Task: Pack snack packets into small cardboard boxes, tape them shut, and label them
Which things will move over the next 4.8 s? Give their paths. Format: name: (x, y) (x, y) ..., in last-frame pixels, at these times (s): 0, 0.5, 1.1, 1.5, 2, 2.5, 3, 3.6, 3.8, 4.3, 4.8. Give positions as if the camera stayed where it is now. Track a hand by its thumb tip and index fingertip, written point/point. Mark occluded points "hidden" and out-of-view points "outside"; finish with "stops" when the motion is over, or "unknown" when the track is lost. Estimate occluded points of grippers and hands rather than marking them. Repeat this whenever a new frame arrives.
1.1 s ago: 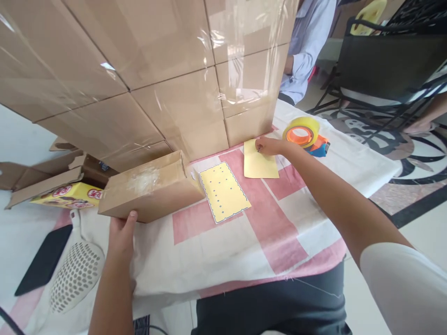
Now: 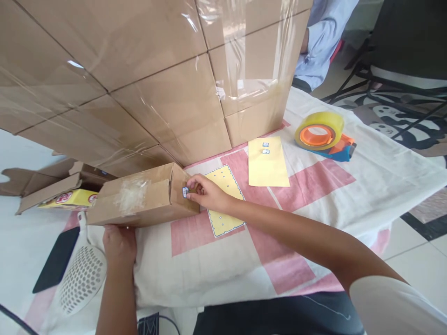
taped brown cardboard box: (143, 197) (142, 197) (142, 197) (157, 188) (165, 190) (181, 187) (176, 190) (174, 191) (167, 200) (142, 216) (142, 216)
dotted yellow label backing sheet: (225, 203) (225, 203) (225, 203) (225, 203) (225, 203) (225, 203) (225, 203) (225, 203) (225, 203) (250, 184) (246, 180)
larger blue-edged white label: hidden hidden hidden hidden (161, 189) (130, 212) (134, 213) (129, 214) (63, 253) (249, 164) (267, 167)
left hand: (104, 218)/(121, 204) (108, 220)/(125, 207) (111, 221)/(122, 206) (133, 220)/(128, 212) (133, 221)/(115, 209) (122, 226)/(127, 224) (133, 223)/(126, 219) (116, 220)/(119, 223) (63, 265)/(56, 271) (242, 176)/(247, 180) (261, 148)/(259, 154)
right hand: (185, 195)/(188, 190) (184, 199)/(188, 196) (187, 198)/(186, 194) (190, 206)/(190, 170) (208, 171)/(204, 162) (208, 171)/(205, 161) (208, 168)/(205, 164) (209, 168)/(204, 164) (202, 175)/(199, 168) (288, 99)/(280, 91) (295, 101)/(286, 109)

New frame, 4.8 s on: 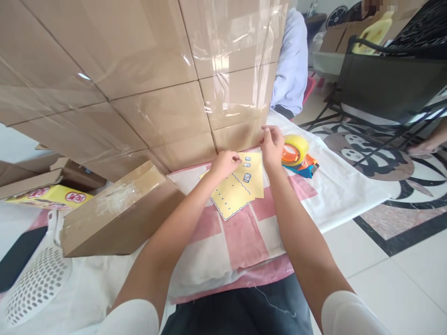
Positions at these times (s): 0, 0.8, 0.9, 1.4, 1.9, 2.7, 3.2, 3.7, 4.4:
taped brown cardboard box: (120, 212) (127, 222) (127, 220) (134, 216) (134, 216) (133, 216) (133, 214) stops
small blue-edged white label: hidden (163, 218) (164, 216) (175, 214) (177, 212) (176, 208) stops
left hand: (242, 160)/(241, 165) (118, 246)/(107, 217) (120, 246)/(109, 216) (130, 237)/(130, 210) (129, 236)/(128, 210) stops
right hand: (267, 124)/(262, 129) (176, 207)/(168, 205) (170, 215)/(164, 213) (179, 214)/(174, 219) (181, 209)/(178, 214) (177, 211)/(177, 209) (176, 210)/(177, 209) (176, 210)/(177, 209) (183, 206)/(178, 207)

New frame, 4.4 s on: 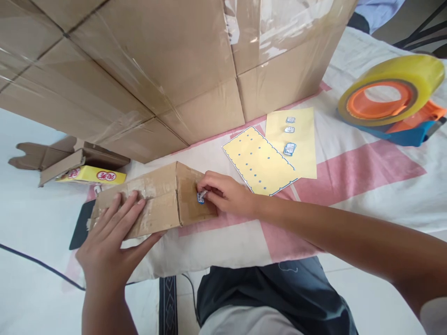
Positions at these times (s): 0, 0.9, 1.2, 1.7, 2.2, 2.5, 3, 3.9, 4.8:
taped brown cardboard box: (154, 200) (148, 201) (144, 204) (136, 209) (125, 227) (122, 239) (128, 229) (127, 222) (129, 243)
small blue-edged white label: (201, 196) (209, 177) (285, 113) (278, 116) (275, 120) stops
small blue-edged white label: (289, 129) (289, 129) (289, 129) (289, 129) (289, 129) (289, 129) (289, 129) (280, 127) (170, 245)
left hand: (155, 222)/(143, 199) (158, 220)/(140, 196) (158, 219)/(137, 196) (158, 222)/(134, 201) (157, 233)/(125, 223) (155, 241)/(120, 238) (156, 233)/(125, 221) (154, 230)/(128, 217) (129, 258)/(95, 247)
right hand: (207, 192)/(202, 195) (210, 176)/(212, 175) (293, 113)/(289, 113) (278, 122)/(288, 108) (212, 235)/(179, 164) (204, 251)/(174, 180) (301, 125)/(295, 119) (279, 124)/(278, 124) (164, 239)/(181, 221)

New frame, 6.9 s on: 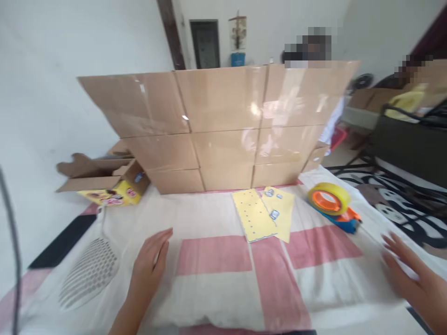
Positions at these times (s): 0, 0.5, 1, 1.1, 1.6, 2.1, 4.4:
cardboard box with notched flaps: (105, 177) (97, 178) (128, 242) (163, 267) (204, 253) (200, 247) (189, 230)
yellow snack packet: (113, 195) (113, 195) hidden hidden hidden (50, 266) (195, 225)
left hand: (165, 244)/(169, 233) (113, 183)/(111, 180) (95, 289)/(120, 289) (117, 307)/(144, 309) (187, 325)/(169, 280) (88, 303)/outside (149, 227)/(120, 206)

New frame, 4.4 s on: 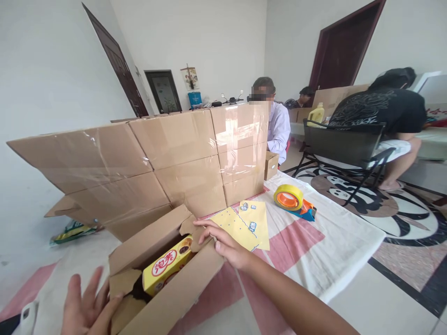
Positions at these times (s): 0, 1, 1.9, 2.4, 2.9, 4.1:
cardboard box with notched flaps: (166, 274) (183, 256) (172, 259) (171, 250) (168, 239) (168, 239)
yellow snack packet: (168, 264) (169, 246) hidden hidden hidden hidden
tape dispenser with yellow tape roll: (293, 201) (293, 201) (293, 201) (293, 201) (275, 209) (250, 219)
left hand: (114, 291)/(69, 278) (123, 265)/(145, 260) (142, 268)/(149, 272) unknown
right hand: (214, 245)/(200, 247) (204, 244)/(202, 210) (204, 231)/(201, 207) (300, 191)/(299, 197) (278, 199)/(280, 211) (260, 197)/(249, 205)

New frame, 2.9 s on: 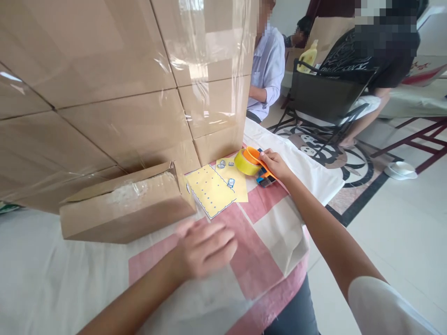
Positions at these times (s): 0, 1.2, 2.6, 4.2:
tape dispenser with yellow tape roll: (254, 165) (227, 177) hidden (246, 165)
left hand: (223, 245)/(231, 253) (228, 186)/(220, 160) (235, 194)/(229, 204) (232, 192)/(236, 204)
right hand: (259, 154)/(259, 166) (239, 151)/(226, 161) unknown

